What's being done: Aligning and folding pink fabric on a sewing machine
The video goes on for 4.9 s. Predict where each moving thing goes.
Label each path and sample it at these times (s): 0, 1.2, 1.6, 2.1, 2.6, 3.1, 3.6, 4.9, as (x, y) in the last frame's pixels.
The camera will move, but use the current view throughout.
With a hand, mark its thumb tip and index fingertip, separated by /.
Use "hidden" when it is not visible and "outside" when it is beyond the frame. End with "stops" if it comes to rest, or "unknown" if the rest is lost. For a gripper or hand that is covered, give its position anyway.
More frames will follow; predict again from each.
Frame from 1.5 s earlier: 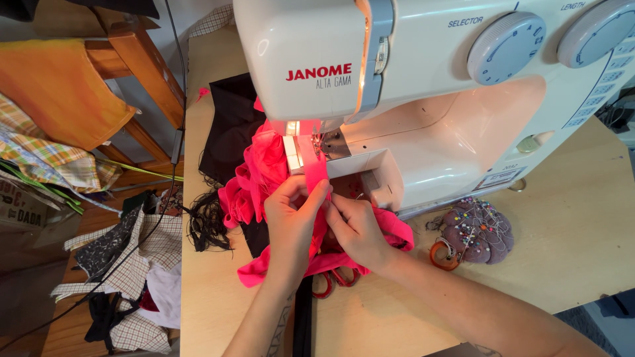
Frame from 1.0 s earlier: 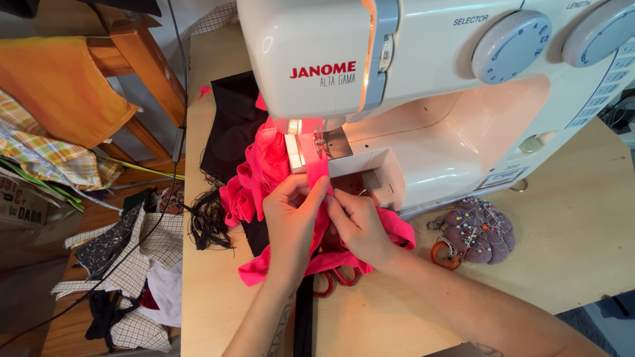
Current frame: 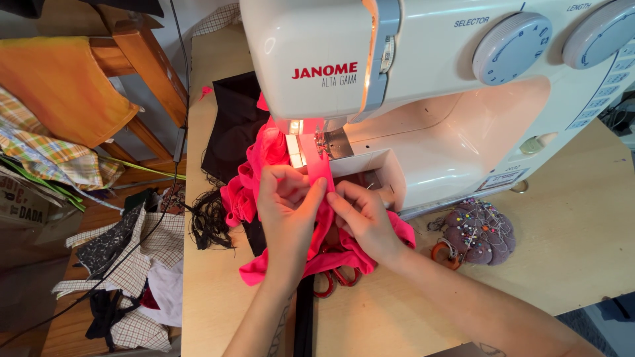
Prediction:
metal safety pin: (370, 185) (379, 184) (377, 184) (374, 184) (373, 184) (375, 183) (376, 181) (383, 179)
left hand: (320, 178)/(301, 175) (327, 184)/(302, 181) (333, 185)/(312, 171) (331, 182)/(333, 162) (330, 183)/(330, 172) (329, 181)/(329, 170) (321, 180)/(320, 168) (325, 192)/(317, 182)
right hand: (330, 194)/(332, 213) (328, 198)/(328, 200) (331, 205)/(337, 211) (331, 201)/(333, 210) (329, 200)/(331, 209) (329, 194)/(329, 202) (329, 190)/(329, 200) (335, 193)/(339, 198)

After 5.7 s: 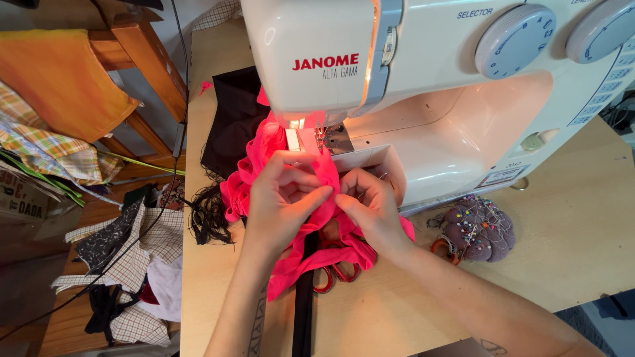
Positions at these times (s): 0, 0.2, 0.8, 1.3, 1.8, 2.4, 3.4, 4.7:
left hand: (331, 190)/(314, 162) (305, 177)/(290, 159) (330, 190)/(326, 192) (305, 197)/(306, 189) (328, 190)/(312, 189) (326, 186)/(313, 184) (316, 191)/(310, 183) (332, 188)/(334, 166)

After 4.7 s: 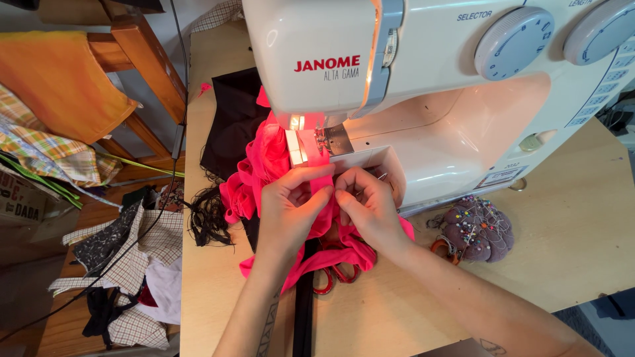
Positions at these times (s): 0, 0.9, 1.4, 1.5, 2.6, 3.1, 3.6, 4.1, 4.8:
bright pink fabric strip: (320, 181) (318, 165) (318, 165) (318, 165) (318, 169) (319, 170) stops
left hand: (332, 189)/(334, 167) (326, 186)/(332, 176) (320, 184)/(329, 173) (320, 184)/(329, 173) (322, 181)/(315, 177) (320, 180)/(298, 183) (318, 179)/(298, 181) (314, 177)/(296, 179) (321, 186)/(304, 184)

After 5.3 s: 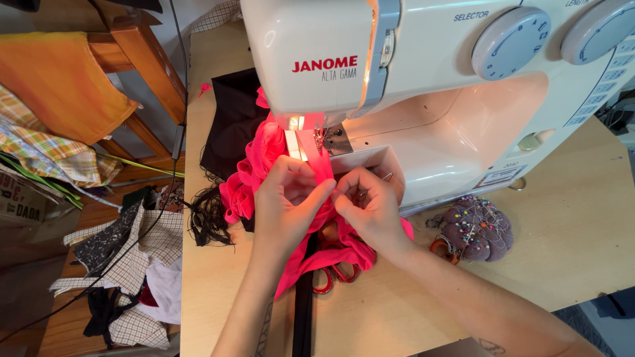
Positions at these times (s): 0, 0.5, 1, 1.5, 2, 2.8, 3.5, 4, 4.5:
left hand: (331, 181)/(312, 177) (321, 182)/(302, 178) (321, 184)/(297, 179) (323, 189)/(307, 175) (330, 190)/(305, 175) (311, 174)/(306, 175) (326, 178)/(328, 162) (328, 177)/(332, 155) (336, 181)/(333, 168)

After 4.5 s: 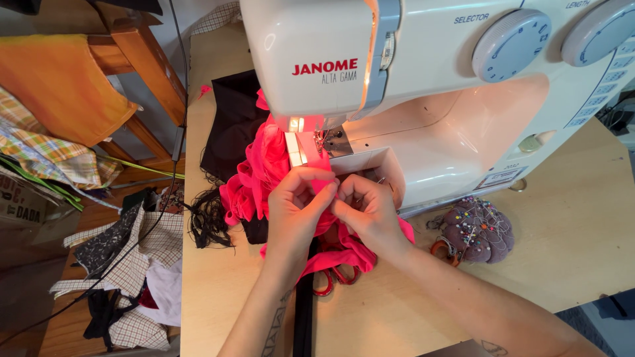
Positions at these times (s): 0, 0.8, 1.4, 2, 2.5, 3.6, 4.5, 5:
left hand: (336, 183)/(333, 170) (329, 184)/(307, 193) (326, 186)/(333, 173) (323, 183)/(329, 172) (319, 186)/(326, 171) (323, 186)/(323, 163) (326, 182)/(318, 187) (309, 174)/(317, 197)
right hand: (333, 203)/(338, 209) (326, 199)/(332, 204) (330, 196)/(329, 192) (348, 190)/(339, 194) (348, 191)/(337, 194) (348, 191)/(336, 195) (336, 185)/(336, 194) (340, 186)/(339, 199)

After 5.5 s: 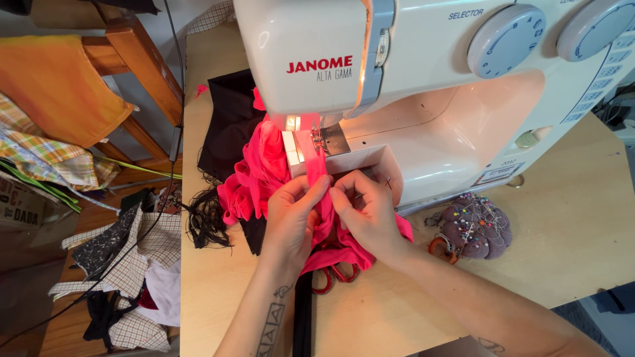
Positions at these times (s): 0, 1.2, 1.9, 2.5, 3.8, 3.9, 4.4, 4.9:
metal safety pin: hidden (351, 186) (332, 164) (360, 170) (365, 175) (368, 175) stops
left hand: (330, 179)/(330, 183) (343, 189)/(340, 190) (328, 177)/(324, 181) (332, 174)/(333, 185) (327, 180)/(326, 193) (327, 179)/(328, 189) (329, 171)/(334, 176) (323, 175)/(321, 187)
right hand: (333, 191)/(333, 202) (325, 235)/(348, 247) (335, 187)/(336, 172) (354, 160)/(332, 170) (330, 182)/(347, 210) (331, 179)/(346, 208) (332, 177)/(338, 211) (343, 186)/(355, 218)

